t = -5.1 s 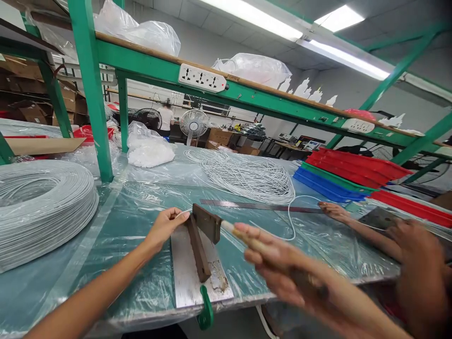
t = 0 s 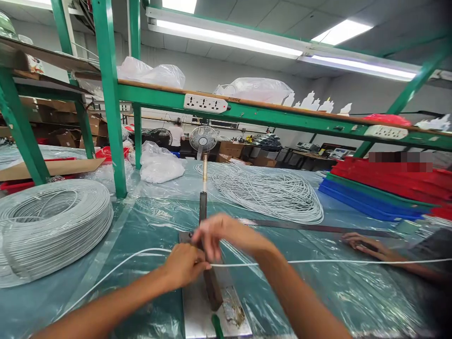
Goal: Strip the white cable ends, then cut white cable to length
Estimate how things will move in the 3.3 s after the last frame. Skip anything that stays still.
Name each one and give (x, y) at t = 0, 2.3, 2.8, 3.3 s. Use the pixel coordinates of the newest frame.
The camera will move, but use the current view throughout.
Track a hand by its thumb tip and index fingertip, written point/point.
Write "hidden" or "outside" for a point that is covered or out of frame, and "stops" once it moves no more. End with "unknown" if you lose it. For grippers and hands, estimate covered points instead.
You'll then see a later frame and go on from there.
white cable: (205, 265) (204, 262) (206, 262) (197, 246)
left hand: (210, 262)/(204, 270) (210, 260)/(200, 265) (213, 260)/(199, 264) (206, 243)/(198, 254)

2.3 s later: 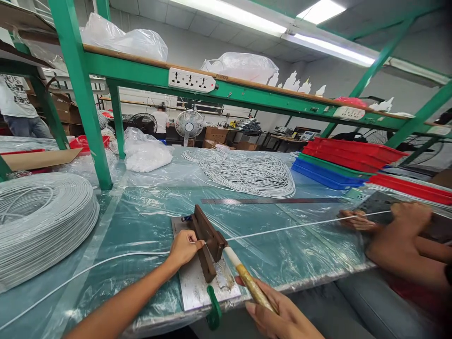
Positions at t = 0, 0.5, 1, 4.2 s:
white cable: (198, 243) (200, 243) (191, 230) (203, 223)
left hand: (203, 241)/(195, 246) (206, 240)/(193, 245) (200, 226)/(193, 237) (160, 241)/(176, 222)

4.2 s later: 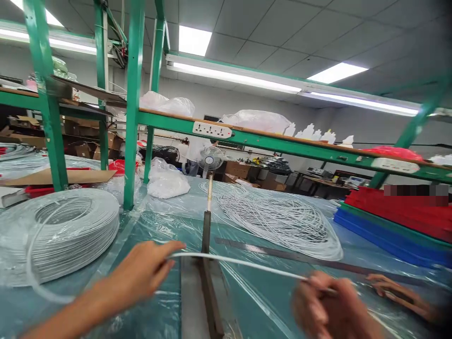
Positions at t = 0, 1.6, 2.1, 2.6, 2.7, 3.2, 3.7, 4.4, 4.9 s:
cutter lever with brass handle: (208, 207) (208, 207) (208, 207) (208, 207) (208, 207) (211, 207) (219, 232) (244, 310) (242, 325)
white cable: (212, 257) (129, 293) (211, 283) (207, 277) (206, 280) (211, 283) (211, 287) (208, 286) (206, 285)
left hand: (172, 263)/(187, 250) (140, 269)/(149, 265) (217, 285)/(211, 294) (209, 278)/(208, 286) (207, 280)/(207, 289) (217, 279)/(200, 283) (213, 285)/(200, 286) stops

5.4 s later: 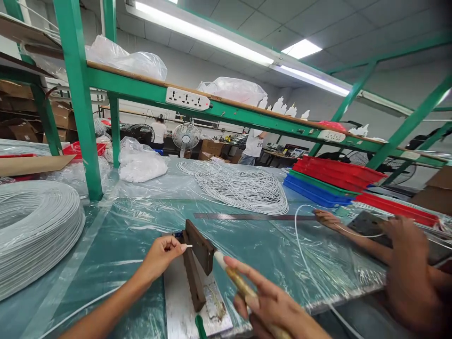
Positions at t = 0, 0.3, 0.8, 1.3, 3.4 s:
cutter lever with brass handle: (222, 260) (207, 195) (188, 185) stops
white cable: (182, 247) (186, 249) (171, 239) (172, 224) (178, 257)
left hand: (189, 243)/(180, 253) (192, 245)/(185, 260) (180, 239)/(174, 261) (167, 192)/(177, 202) unknown
right hand: (244, 272)/(225, 254) (227, 169)/(208, 178) (183, 168)/(183, 168) (149, 277)/(152, 302) (255, 233)/(270, 260)

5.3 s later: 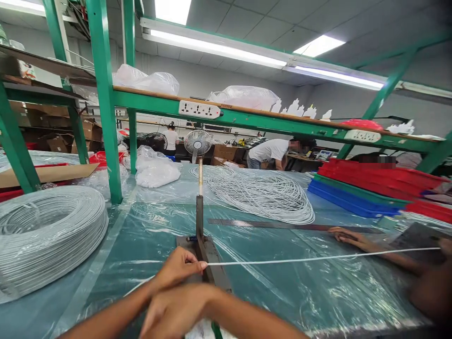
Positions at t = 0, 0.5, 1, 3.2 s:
cutter lever with brass handle: (200, 192) (200, 192) (205, 190) (235, 244)
white cable: (205, 265) (200, 270) (204, 268) (196, 256)
left hand: (196, 254)/(197, 269) (201, 270)/(200, 280) (211, 265)/(197, 273) (201, 252)/(192, 261)

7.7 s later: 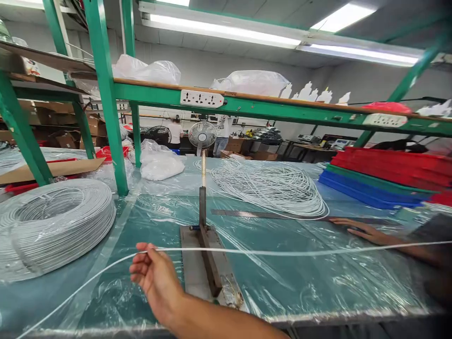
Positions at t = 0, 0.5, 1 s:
white cable: (177, 250) (184, 257) (204, 255)

